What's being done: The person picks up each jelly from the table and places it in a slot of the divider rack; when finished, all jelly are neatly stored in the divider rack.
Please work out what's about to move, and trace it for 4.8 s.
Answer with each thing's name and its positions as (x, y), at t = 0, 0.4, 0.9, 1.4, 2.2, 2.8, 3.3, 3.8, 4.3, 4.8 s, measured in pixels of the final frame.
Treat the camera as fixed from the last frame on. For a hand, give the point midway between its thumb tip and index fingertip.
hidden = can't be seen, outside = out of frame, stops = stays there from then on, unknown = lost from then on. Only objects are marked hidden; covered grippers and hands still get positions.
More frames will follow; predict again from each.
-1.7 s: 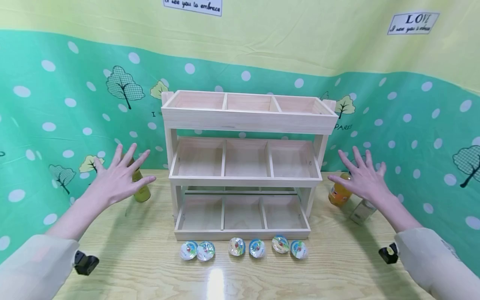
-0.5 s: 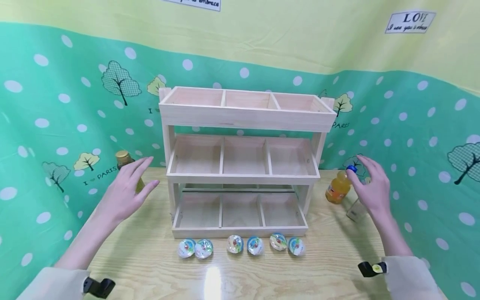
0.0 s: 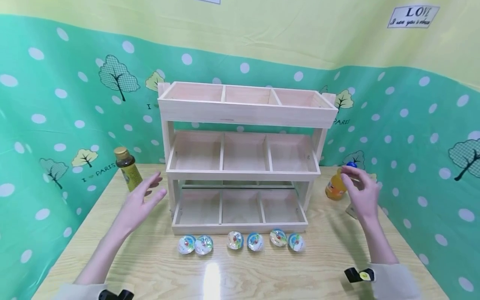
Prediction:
white jelly cup with blue lid: (296, 242) (296, 242) (296, 242) (296, 242) (297, 242) (297, 244) (298, 245) (294, 231) (268, 205) (239, 199)
left hand: (157, 182) (166, 192) (171, 200) (172, 203) (172, 206) stops
right hand: (342, 171) (320, 190) (299, 220) (296, 238) (294, 248) (294, 249) (295, 250) (290, 235) (263, 208) (233, 201)

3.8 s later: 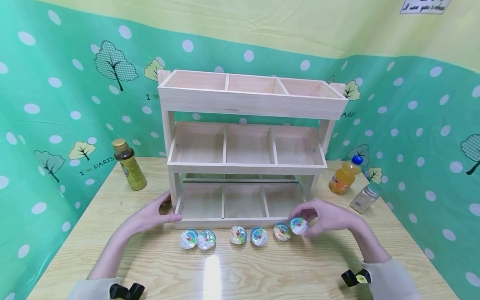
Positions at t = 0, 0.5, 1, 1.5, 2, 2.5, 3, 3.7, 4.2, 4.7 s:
white jelly cup with blue lid: (299, 226) (272, 200) (242, 193) (213, 193) (196, 203) (190, 209) stops
right hand: (295, 230) (267, 202) (236, 195) (206, 197) (189, 207) (183, 212) (188, 204) (231, 202) (259, 211) (278, 225)

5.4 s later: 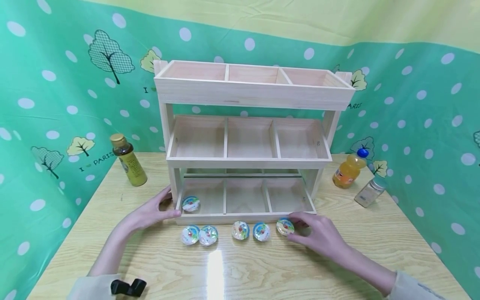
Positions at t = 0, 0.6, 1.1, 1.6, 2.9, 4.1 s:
yellow jelly cup: (285, 227) (286, 227) (284, 221) (262, 202) (210, 188) (210, 192)
right hand: (285, 230) (282, 230) (280, 223) (257, 204) (202, 192) (206, 192)

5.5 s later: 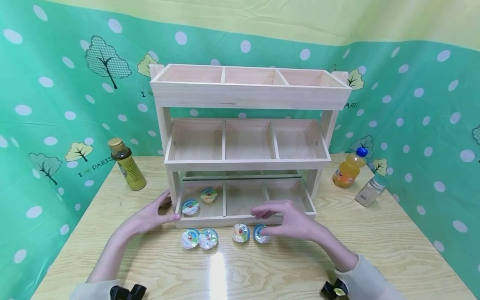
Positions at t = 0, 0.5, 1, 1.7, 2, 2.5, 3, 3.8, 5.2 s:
white jelly cup with blue lid: (262, 234) (262, 234) (262, 234) (263, 235) (262, 236) (262, 226) (252, 205) (235, 189) (235, 194)
right hand: (253, 225) (255, 234) (256, 238) (257, 240) (257, 241) (255, 231) (244, 208) (227, 192) (228, 196)

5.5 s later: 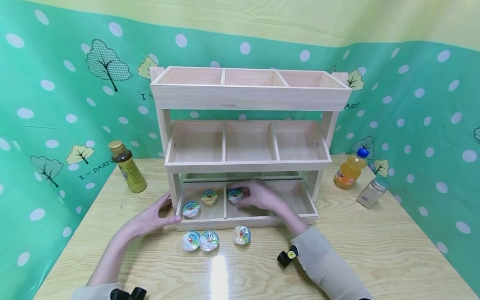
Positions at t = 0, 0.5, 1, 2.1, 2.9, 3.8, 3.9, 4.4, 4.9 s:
peach jelly cup: (241, 235) (241, 235) (241, 235) (241, 236) (243, 240) (247, 227) (249, 221) (252, 200) (254, 201)
right hand: (229, 198) (241, 199) (243, 208) (236, 239) (237, 243) (241, 232) (243, 227) (245, 205) (246, 204)

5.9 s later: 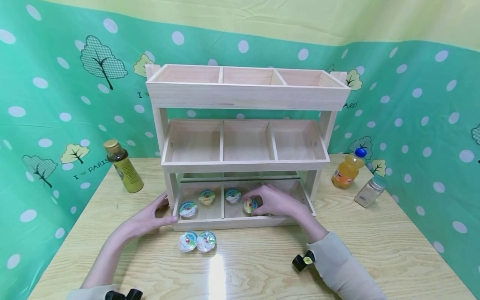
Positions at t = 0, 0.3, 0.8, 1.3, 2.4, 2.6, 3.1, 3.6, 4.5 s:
white jelly cup with blue-green lid: (206, 242) (206, 242) (206, 242) (206, 242) (206, 241) (207, 241) (207, 241) (209, 237) (255, 204)
right hand: (244, 209) (244, 209) (243, 201) (218, 212) (197, 246) (198, 247) (199, 247) (203, 242) (251, 209)

